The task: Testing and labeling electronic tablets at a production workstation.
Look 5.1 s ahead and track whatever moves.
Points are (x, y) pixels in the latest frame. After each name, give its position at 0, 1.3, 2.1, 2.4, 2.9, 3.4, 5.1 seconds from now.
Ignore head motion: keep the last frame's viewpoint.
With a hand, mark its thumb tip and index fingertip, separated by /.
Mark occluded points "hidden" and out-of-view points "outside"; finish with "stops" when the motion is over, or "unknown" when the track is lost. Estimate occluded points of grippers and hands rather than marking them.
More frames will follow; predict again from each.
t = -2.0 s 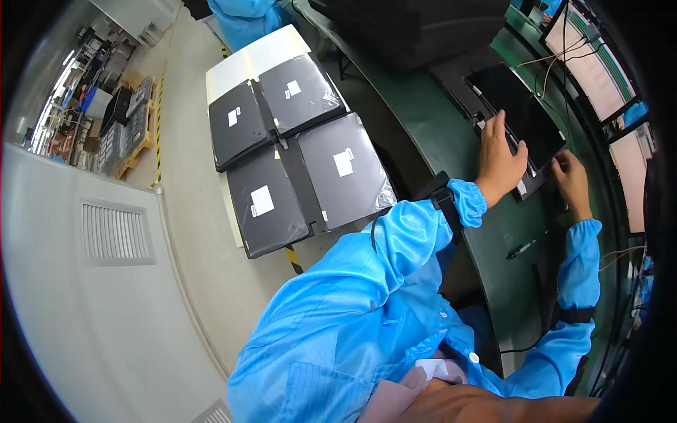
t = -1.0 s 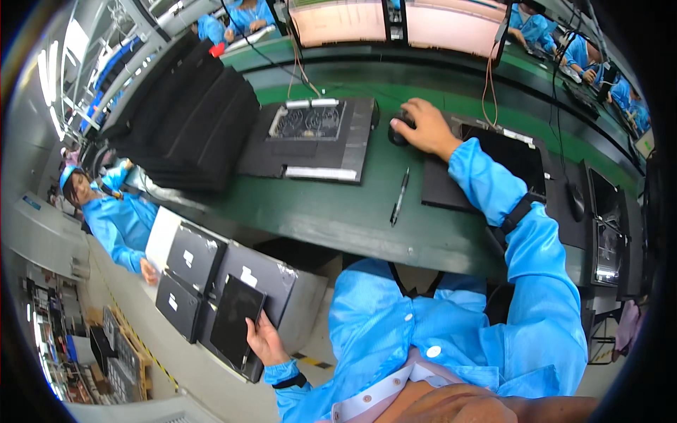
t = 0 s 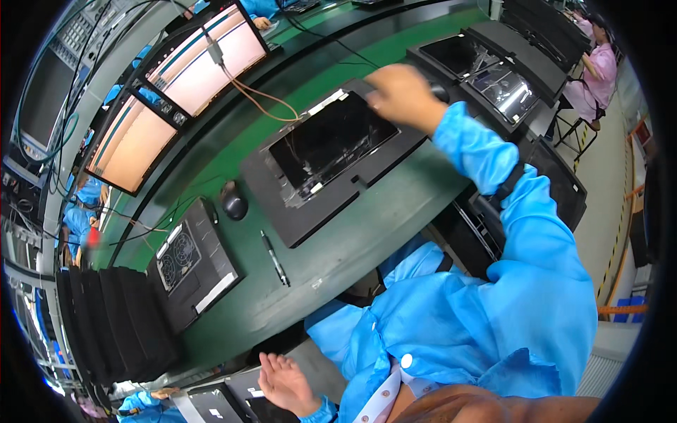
film-wrapped black tablet: (457, 55) (216, 351) (213, 340) (213, 343) (208, 322) (186, 275) (185, 267)
black pen: (275, 258) (275, 258) (275, 258) (275, 258) (275, 258) (275, 258) (252, 367)
black USB cable: hidden hidden (208, 309) (219, 313) (208, 282) hidden hidden
left hand: (260, 374)/(262, 356) (245, 348)/(228, 343) (231, 355)/(224, 343) (231, 356)/(222, 341) (215, 327)/(212, 312) (188, 293)/(191, 284) outside
right hand: (375, 95)/(376, 85) (221, 224)/(217, 219) (221, 300)/(213, 295) (229, 306)/(223, 303) (225, 286)/(211, 274) (220, 272)/(204, 266) (248, 375)/(254, 374)

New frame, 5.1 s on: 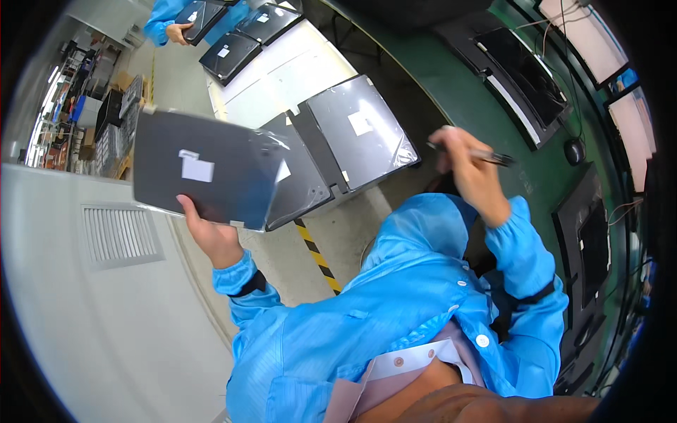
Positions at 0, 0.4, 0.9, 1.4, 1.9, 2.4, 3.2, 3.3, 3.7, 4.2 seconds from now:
black-screen tablet with grey labeled back: (206, 169) (225, 184) (227, 188) (223, 188) (244, 178) (353, 144) (452, 163) (480, 159) (481, 172) (518, 171)
foam tray with two grey tablets: (320, 153) (320, 153) (320, 153) (320, 153) (320, 153) (320, 153) (317, 144) (315, 144) (289, 83) (256, 77)
black pen: (474, 154) (393, 104) (398, 100) (296, 167) (324, 147) (435, 171) (528, 189) (547, 198) (543, 220) (548, 227)
left hand: (185, 193)/(195, 177) (222, 191)/(226, 182) (222, 196)/(230, 181) (218, 198)/(222, 188) (225, 191)/(232, 180) (348, 165)/(349, 154) (370, 199)/(359, 160) (354, 194)/(346, 161) (322, 109)/(313, 85) (272, 96)/(268, 73)
right hand: (446, 136)/(433, 139) (373, 102)/(377, 108) (377, 96)/(380, 105) (276, 170)/(279, 172) (301, 146)/(300, 140) (401, 150)/(398, 140) (502, 171)/(495, 161) (525, 176)/(517, 166) (524, 197)/(517, 188) (528, 204)/(525, 197)

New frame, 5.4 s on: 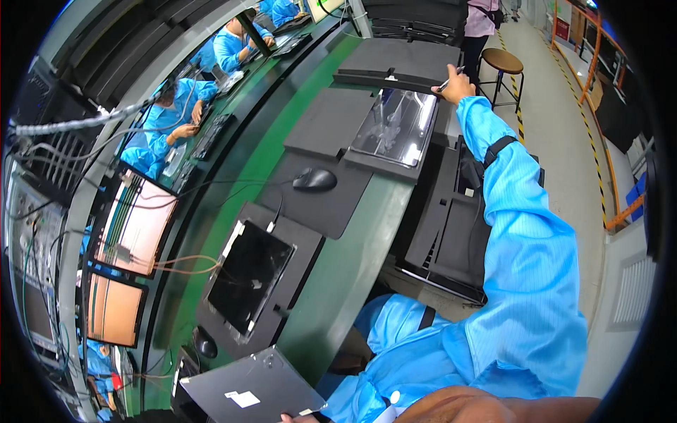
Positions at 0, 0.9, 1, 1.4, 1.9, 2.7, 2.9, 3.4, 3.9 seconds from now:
black-screen tablet with grey labeled back: (254, 389) outside hidden outside outside outside stops
black-screen tablet with grey labeled back: (250, 277) hidden hidden hidden hidden (249, 273) (253, 269) (202, 411) outside
dark grey foam tray: (400, 61) (255, 337) outside outside outside stops
black pen: (450, 80) (410, 203) (337, 320) outside outside (295, 390) (293, 378) (288, 345) (288, 345)
black cable with white plug: (272, 225) hidden hidden hidden hidden (277, 218) (278, 219) (302, 221) (302, 221)
left hand: (281, 415)/(273, 400) outside outside outside outside (285, 295)/(254, 285) (285, 284)/(253, 276) outside/(226, 422) outside
right hand: (434, 86)/(449, 67) (386, 206)/(371, 211) (329, 318)/(304, 334) outside outside (283, 214)/(276, 210) (282, 219)/(280, 216) (283, 153)/(276, 138) unknown

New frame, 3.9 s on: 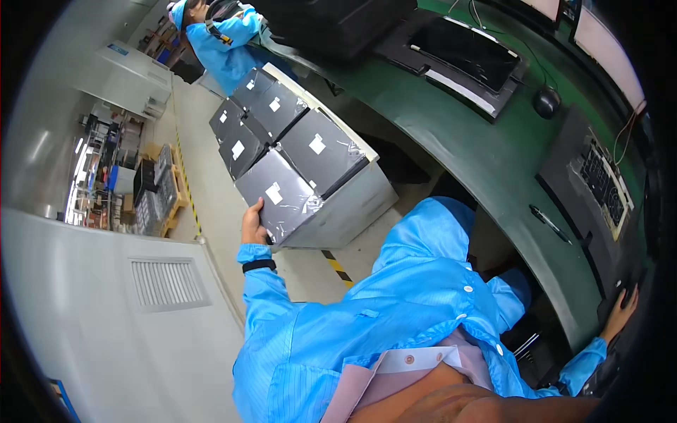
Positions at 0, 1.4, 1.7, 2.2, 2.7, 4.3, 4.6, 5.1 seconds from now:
black-screen tablet with grey labeled back: (277, 195) hidden hidden hidden hidden (294, 194) stops
glossy film-wrapped tablet: hidden hidden hidden hidden (546, 166) (520, 200) (567, 220) (609, 214)
black cable with white plug: (619, 283) (619, 283) (619, 283) (619, 283) hidden (608, 260) hidden hidden
left hand: (261, 196)/(267, 195) (525, 213)/(542, 191) (526, 214)/(542, 194) (543, 250)/(562, 227) (491, 178)/(514, 160) (460, 158)/(493, 153) (535, 165)/(555, 171) (583, 196)/(579, 193)

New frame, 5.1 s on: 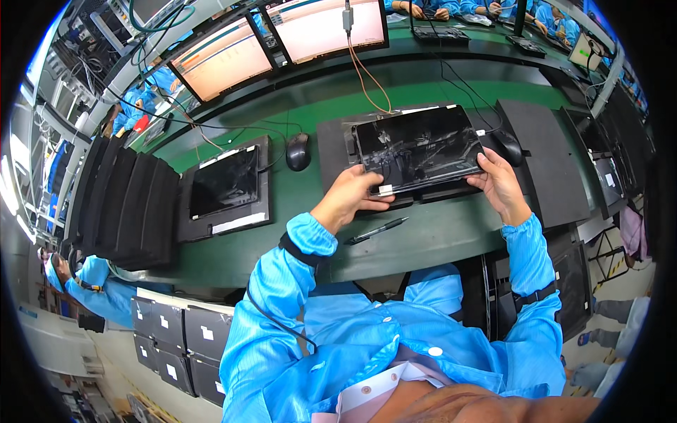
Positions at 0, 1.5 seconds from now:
glossy film-wrapped tablet: (419, 148) (400, 145)
left hand: (381, 175)/(381, 172) (378, 181)/(354, 152)
right hand: (480, 152)/(470, 148) (525, 241)/(544, 196)

